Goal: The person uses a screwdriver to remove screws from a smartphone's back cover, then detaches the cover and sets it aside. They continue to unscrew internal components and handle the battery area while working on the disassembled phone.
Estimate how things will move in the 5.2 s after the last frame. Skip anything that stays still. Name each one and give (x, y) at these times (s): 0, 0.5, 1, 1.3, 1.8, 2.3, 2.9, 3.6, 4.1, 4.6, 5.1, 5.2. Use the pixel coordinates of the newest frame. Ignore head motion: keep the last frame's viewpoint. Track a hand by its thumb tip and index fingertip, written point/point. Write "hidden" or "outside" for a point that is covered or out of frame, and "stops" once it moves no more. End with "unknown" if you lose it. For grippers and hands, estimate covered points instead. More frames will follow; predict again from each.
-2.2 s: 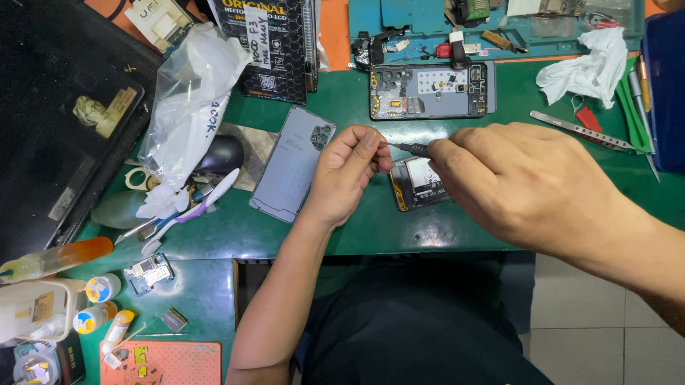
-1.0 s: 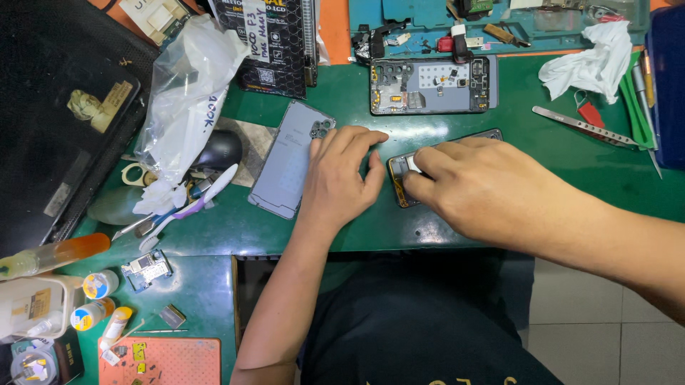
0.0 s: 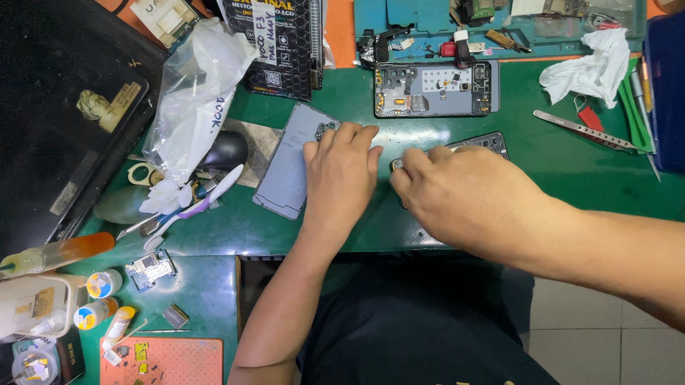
black precision screwdriver: hidden hidden hidden hidden hidden hidden hidden hidden hidden (422, 168) (437, 136) (437, 137)
left hand: (379, 151)/(376, 132) (391, 144)/(389, 132) (396, 134)/(390, 132) (394, 133)/(388, 134) (393, 135)/(385, 135) (394, 134)/(386, 135) (392, 135)/(384, 137) (384, 127)/(375, 132) (392, 127)/(394, 120) (388, 129)/(389, 98) (385, 130)/(382, 90) (384, 131)/(380, 91)
right hand: (428, 185)/(423, 189) (428, 186)/(425, 186) (429, 186)/(424, 186) (433, 188)/(425, 188) (429, 184)/(430, 189) (432, 185)/(431, 190) (423, 187)/(412, 177) (434, 183)/(428, 191) (420, 190)/(415, 191) (445, 173)/(457, 177) (452, 139)/(460, 128) (453, 141)/(457, 129)

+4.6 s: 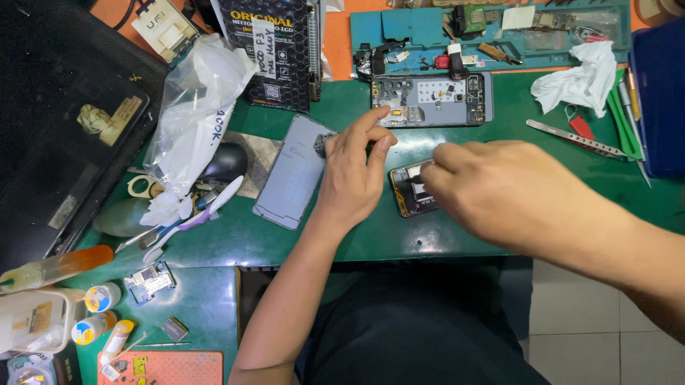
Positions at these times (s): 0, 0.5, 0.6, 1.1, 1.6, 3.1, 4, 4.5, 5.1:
black precision screwdriver: (418, 179) (433, 148) (432, 148) (429, 148) (420, 167) hidden hidden hidden hidden
left hand: (385, 141)/(385, 111) (382, 142)/(378, 103) (381, 143)/(376, 104) (384, 143)/(380, 105) (366, 134)/(365, 98) (367, 135)/(365, 98) (388, 148)/(392, 141) (385, 142)/(384, 148) (390, 144)/(383, 147)
right hand: (442, 183)/(452, 187) (447, 151)/(454, 140) (448, 152)/(452, 141) (445, 155)/(442, 139) (439, 178)/(458, 178) (417, 169)/(411, 167) (427, 166)/(416, 159) (431, 165)/(430, 169) (431, 165)/(419, 164)

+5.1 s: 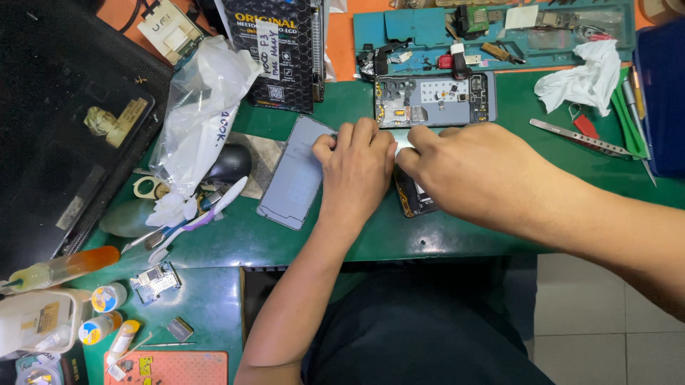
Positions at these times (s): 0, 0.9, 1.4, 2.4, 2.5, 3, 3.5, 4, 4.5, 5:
black precision screwdriver: hidden (475, 156) (481, 156) (509, 88) (512, 81) (520, 73) (501, 83) (460, 131) (454, 138) (471, 141)
left hand: (392, 144)/(386, 146) (393, 140)/(393, 138) (400, 149)/(403, 126) (394, 140)/(396, 118) (396, 139)/(397, 120) (399, 142)/(394, 123) (406, 144)/(402, 124) (396, 135)/(378, 101) (399, 134)/(384, 100) (427, 150)/(415, 109)
right hand: (434, 164)/(422, 163) (484, 165)/(506, 152) (490, 165)/(501, 147) (668, 31)/(675, 21) (523, 91)/(523, 74) (529, 84)/(531, 68) (514, 94)/(517, 79) (477, 136)/(477, 126) (471, 144)/(467, 133) (484, 146)/(481, 134)

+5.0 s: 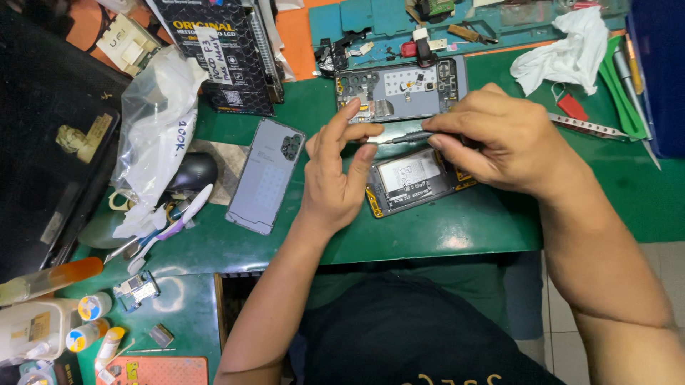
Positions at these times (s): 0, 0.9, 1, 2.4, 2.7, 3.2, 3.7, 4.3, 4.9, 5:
black precision screwdriver: (418, 136) (500, 184) (493, 182) (474, 161) hidden hidden hidden (472, 165) (471, 139) (464, 138)
left hand: (370, 148)/(355, 106) (416, 206)/(403, 158) (416, 208)/(403, 158) (416, 207)/(436, 172) (416, 209)/(435, 172) (341, 153)/(341, 144) (359, 132)/(356, 142) (403, 115)/(395, 105) (397, 120)/(388, 98) (397, 121)/(388, 96)
right hand: (433, 140)/(428, 127) (521, 195)/(518, 179) (515, 192)/(507, 179) (501, 164)/(499, 157) (492, 162)/(504, 163) (498, 156)/(487, 155) (518, 161)/(496, 155) (516, 168)/(521, 170) (482, 147)/(492, 133) (478, 149)/(481, 135)

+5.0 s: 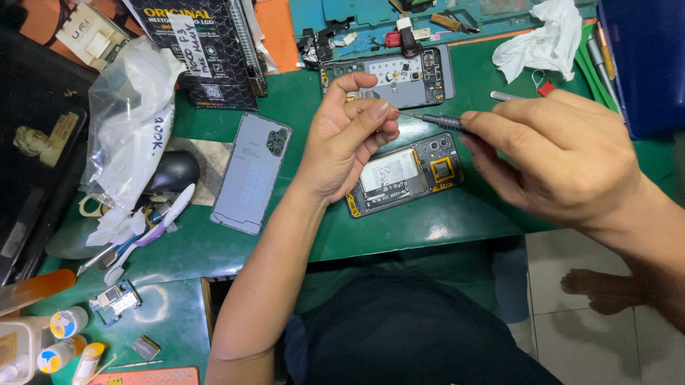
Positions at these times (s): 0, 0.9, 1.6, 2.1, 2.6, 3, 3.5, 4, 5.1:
black precision screwdriver: (452, 123) (460, 129) (474, 146) (469, 146) (466, 145) (471, 142) (472, 142) (473, 143) (424, 126)
left hand: (383, 109)/(373, 84) (409, 129)/(398, 87) (379, 107)/(368, 74) (343, 93)/(335, 69) (354, 141)/(349, 138) (350, 147)/(348, 150) (353, 138)/(347, 145) (350, 134)/(352, 146) (353, 119)/(361, 133)
right hand: (466, 133)/(468, 119) (476, 137)/(476, 121) (495, 147)/(511, 151) (482, 151)/(515, 150) (500, 142)/(501, 144) (486, 144)/(500, 136) (506, 142)/(487, 143) (484, 149)/(515, 139) (438, 132)/(439, 112)

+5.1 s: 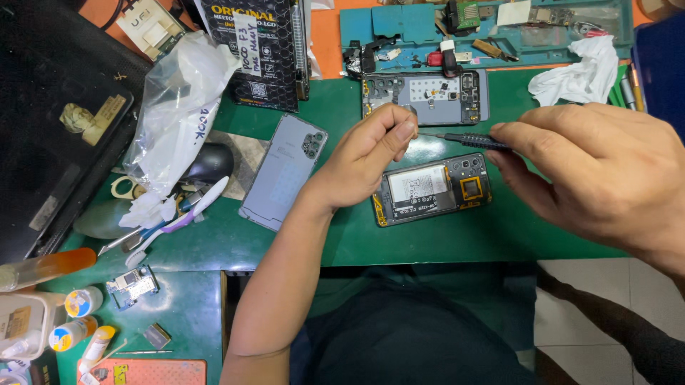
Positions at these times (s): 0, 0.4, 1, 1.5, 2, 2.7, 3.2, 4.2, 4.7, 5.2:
black precision screwdriver: (482, 141) (474, 142) (473, 142) (478, 145) (614, 152) (608, 51) (586, 58) (461, 129) (458, 129) (471, 127)
opened smartphone with white battery and orange trim: (431, 189) (431, 189) (431, 189) (431, 189) (438, 185) (449, 196) (400, 51) (377, 62) (390, 60) (380, 62)
left hand: (408, 128)/(411, 142) (405, 128)/(407, 145) (403, 128)/(405, 141) (408, 126)/(427, 114) (436, 215)/(425, 164) (445, 227)/(446, 185) (425, 67)/(432, 27) (314, 61)/(408, 25) (349, 79)/(406, 33) (346, 84)/(397, 32)
right hand: (495, 148)/(499, 129) (489, 160)/(494, 132) (482, 158)/(491, 130) (481, 152)/(496, 134) (617, 173)/(633, 137) (611, 52)/(618, 41) (589, 64)/(604, 48) (473, 141)/(480, 127) (472, 141)/(474, 126) (481, 145)/(482, 112)

